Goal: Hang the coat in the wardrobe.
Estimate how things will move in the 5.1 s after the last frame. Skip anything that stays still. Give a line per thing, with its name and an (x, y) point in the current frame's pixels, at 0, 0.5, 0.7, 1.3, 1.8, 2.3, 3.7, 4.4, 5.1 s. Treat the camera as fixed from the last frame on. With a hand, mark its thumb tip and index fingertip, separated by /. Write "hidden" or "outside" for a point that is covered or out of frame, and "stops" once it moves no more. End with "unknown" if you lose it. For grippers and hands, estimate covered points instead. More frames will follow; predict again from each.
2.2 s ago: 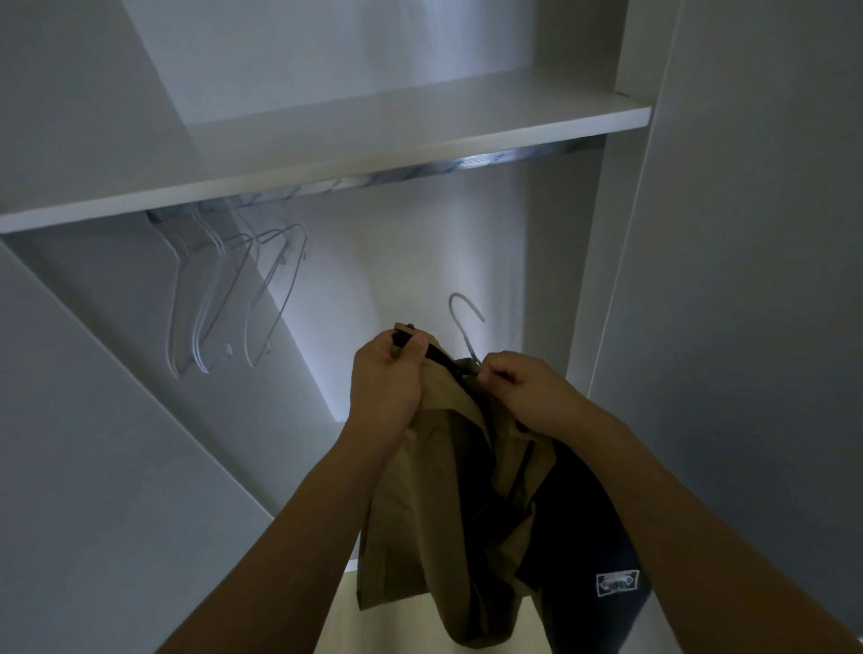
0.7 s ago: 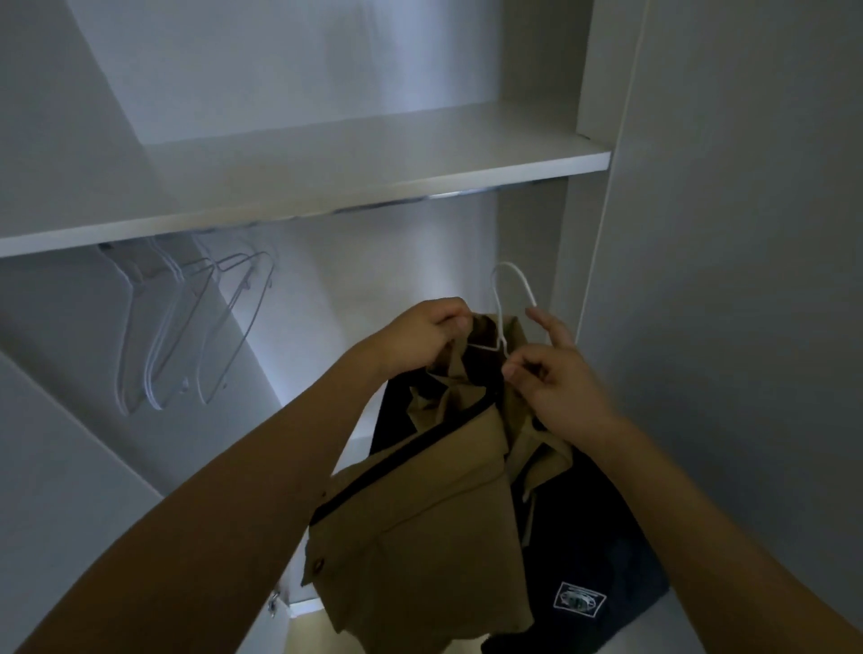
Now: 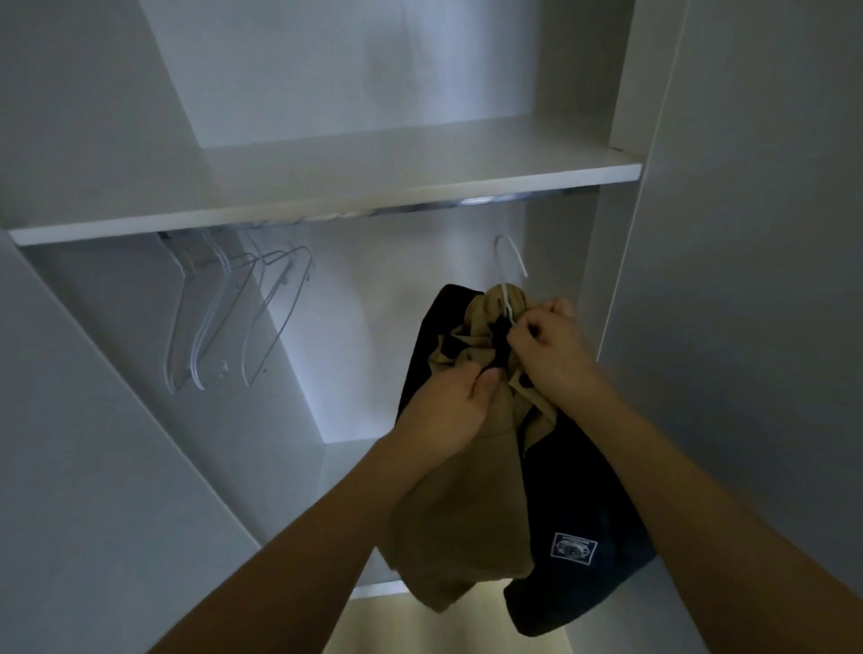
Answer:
tan and black coat: (506, 465) (490, 482) (514, 492) (483, 482) (478, 462) (491, 498) (451, 483) (458, 479) (479, 457)
white wire hanger: (508, 307) (512, 300) (496, 317) (500, 287) (493, 284) (549, 301) (465, 318) (495, 300) (478, 291)
left hand: (497, 369)/(497, 394) (464, 358)/(468, 373) (489, 360)/(506, 363) (472, 335)/(466, 355) (461, 334)/(451, 362) (424, 365)/(422, 370) (390, 348)/(390, 360) (405, 361)/(405, 367) (441, 362)/(435, 371)
right hand: (512, 324)/(514, 342) (524, 305)/(506, 328) (497, 333)/(517, 356) (497, 307)/(513, 327) (486, 304)/(498, 330) (516, 348)/(533, 341) (454, 363)/(461, 374) (477, 340)/(482, 352) (469, 330)/(466, 331)

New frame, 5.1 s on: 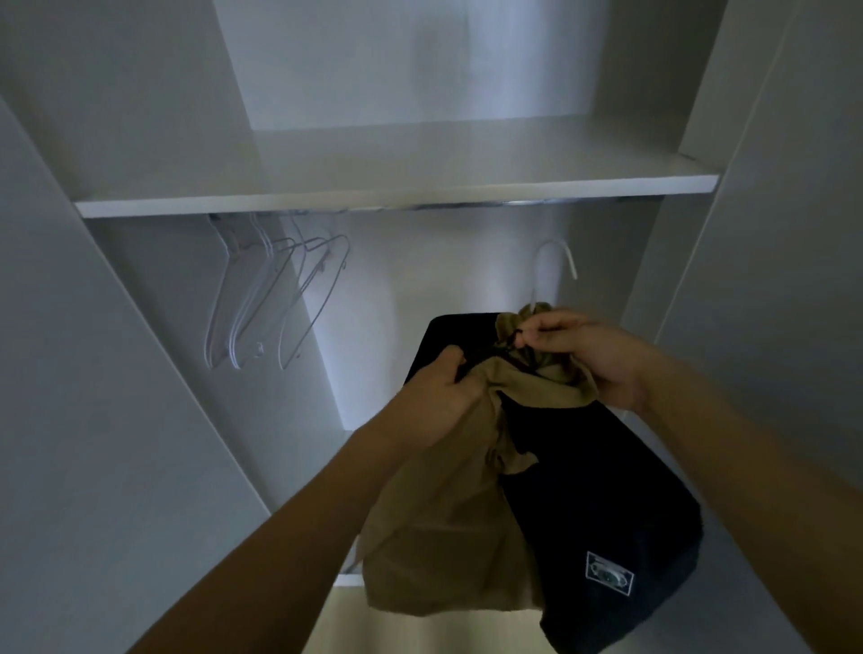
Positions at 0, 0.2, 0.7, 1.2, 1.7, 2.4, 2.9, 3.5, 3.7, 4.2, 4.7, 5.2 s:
tan and black coat: (519, 472) (526, 486) (513, 484) (533, 457) (558, 440) (554, 477) (525, 461) (533, 465) (517, 464) (508, 487) (503, 476) (503, 459)
white wire hanger: (534, 299) (524, 316) (553, 305) (516, 317) (561, 306) (553, 304) (520, 322) (520, 327) (512, 325) (508, 337) (491, 313) (473, 294)
left hand: (485, 368)/(478, 378) (497, 372)/(484, 391) (478, 375)/(454, 395) (498, 319)/(481, 335) (498, 333)/(488, 324) (484, 400)/(452, 401) (477, 258)/(478, 260) (505, 283)/(519, 285) (480, 332)/(496, 334) (462, 400)/(438, 424) (511, 263)/(510, 282) (480, 237)/(452, 276)
right hand: (520, 339)/(517, 341) (512, 345)/(518, 356) (532, 329)/(534, 343) (515, 370)/(522, 375) (559, 334)/(566, 344) (555, 303)/(559, 317) (539, 315)/(524, 304) (537, 332)/(532, 366) (537, 325)/(529, 354) (549, 374)/(532, 367) (525, 355)/(537, 359) (524, 368)/(514, 324)

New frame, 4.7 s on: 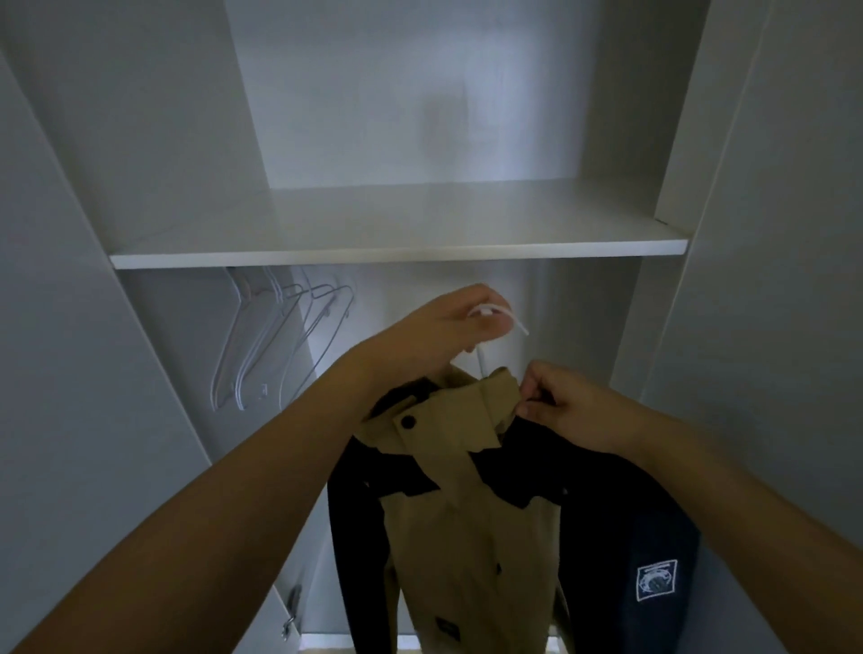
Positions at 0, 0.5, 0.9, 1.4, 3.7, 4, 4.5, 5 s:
tan and black coat: (492, 519) (493, 503) (479, 491) (461, 479) (370, 375) (376, 392) (344, 376) (344, 376)
white wire hanger: (481, 364) (466, 346) (444, 349) (450, 311) (365, 303) (360, 296) (360, 296) hidden
left hand: (500, 319)/(499, 336) (472, 294)/(448, 328) (439, 294)/(435, 316) (392, 384)/(393, 402) (368, 361)/(365, 366) (377, 347)/(368, 354) (514, 408)/(518, 395) unknown
right hand: (516, 403)/(526, 407) (515, 415)/(505, 372) (497, 383)/(514, 403) (513, 355)/(517, 359) (385, 299)/(380, 307) (428, 325)/(428, 315) (579, 470)/(596, 440) unknown

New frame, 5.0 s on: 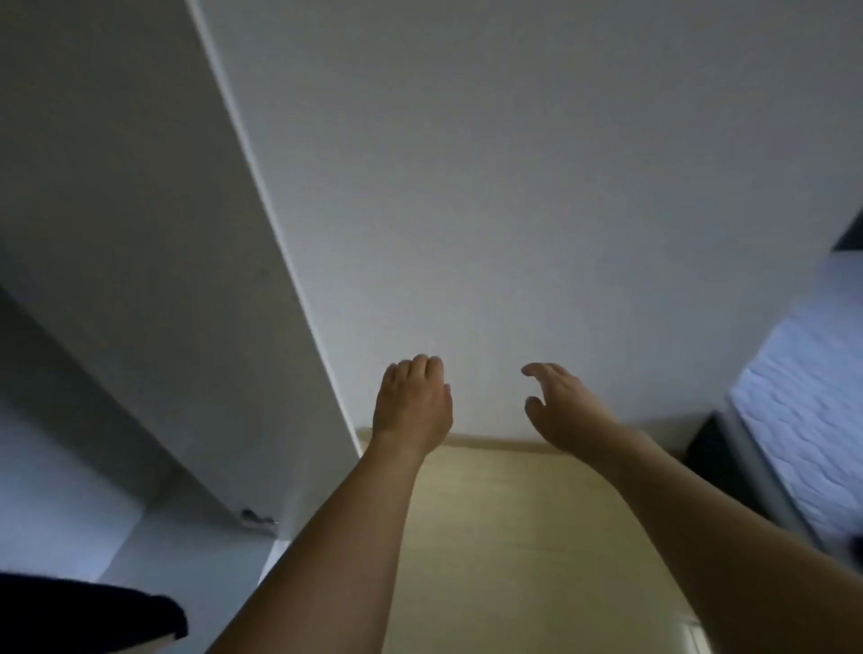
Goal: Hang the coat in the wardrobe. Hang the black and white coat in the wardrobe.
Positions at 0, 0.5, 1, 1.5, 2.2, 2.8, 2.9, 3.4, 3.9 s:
left hand: (443, 383)/(435, 368) outside outside outside outside outside outside outside outside
right hand: (533, 396)/(523, 367) outside outside outside outside outside outside outside outside

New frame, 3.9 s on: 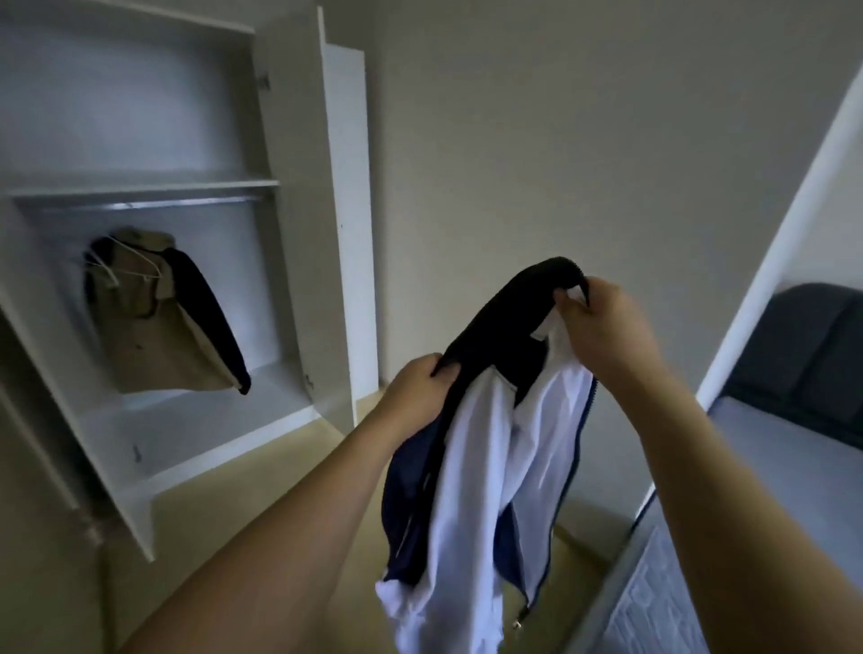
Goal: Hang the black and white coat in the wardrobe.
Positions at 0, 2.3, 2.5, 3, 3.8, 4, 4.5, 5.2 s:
black and white coat: (485, 452) (205, 278) (204, 281) (243, 298) (252, 253) (253, 248) (272, 256) (245, 249)
white wire hanger: (135, 259) (128, 228) (138, 223) (179, 221) (222, 201) (222, 192) (231, 170) (228, 164)
left hand: (455, 358)/(460, 377) (133, 234)/(130, 239) (145, 241)/(151, 245) (169, 220)/(167, 230) (210, 214)/(210, 224) (199, 206)/(197, 211) (228, 249)/(226, 255) (191, 172)/(198, 175)
right hand: (561, 291)/(569, 319) (194, 234)/(196, 232) (193, 230)/(194, 230) (216, 229)/(225, 233) (229, 196)/(231, 200) (227, 188)/(226, 192) (239, 172)/(241, 179) (227, 177)/(238, 186)

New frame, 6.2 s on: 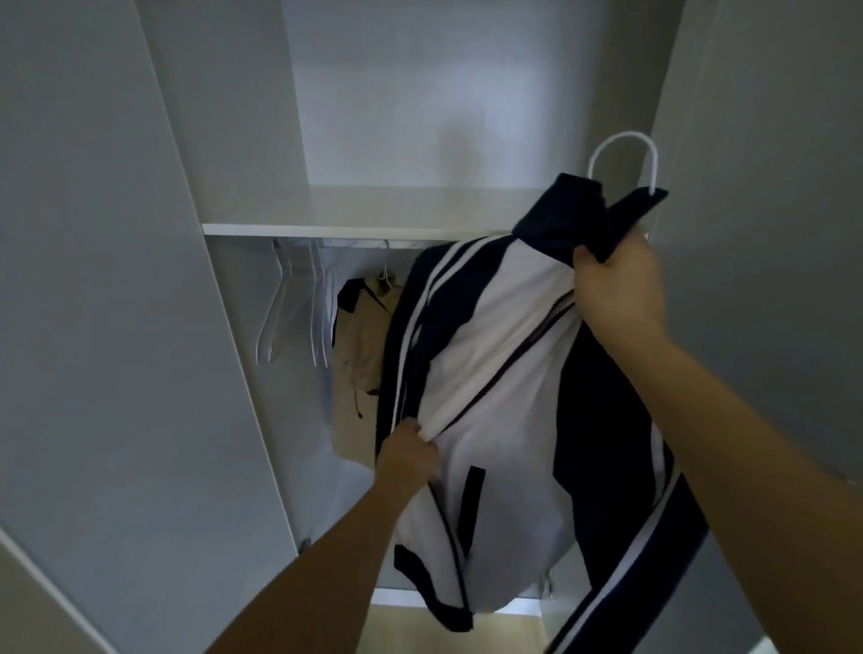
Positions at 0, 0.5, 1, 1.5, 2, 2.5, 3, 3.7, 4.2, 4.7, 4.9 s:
black and white coat: (526, 405) (510, 506) (532, 509) (507, 537) (527, 592) (519, 588) (535, 601) (554, 589) (550, 580) (535, 575) (532, 559)
white wire hanger: (593, 173) (548, 341) (580, 349) (522, 407) (516, 458) (533, 448) (551, 473) (585, 452) (598, 456) (588, 472) (580, 478)
left hand: (426, 440)/(426, 441) (470, 358)/(471, 350) (446, 440)/(450, 423) (480, 433)/(484, 426) (477, 492)/(477, 487) (473, 486)/(476, 477) (473, 453)/(486, 446) (478, 558)/(489, 574) (524, 550)/(518, 555) (506, 426)/(491, 445) (549, 415)/(520, 433)
right hand: (585, 246)/(600, 219) (544, 411)/(522, 423) (560, 410)/(574, 440) (509, 470)/(507, 465) (489, 541)/(484, 489) (530, 529)/(522, 504) (552, 546)/(545, 507) (568, 530)/(564, 507) (582, 493)/(592, 492) (565, 519)/(568, 512) (557, 532)/(556, 518)

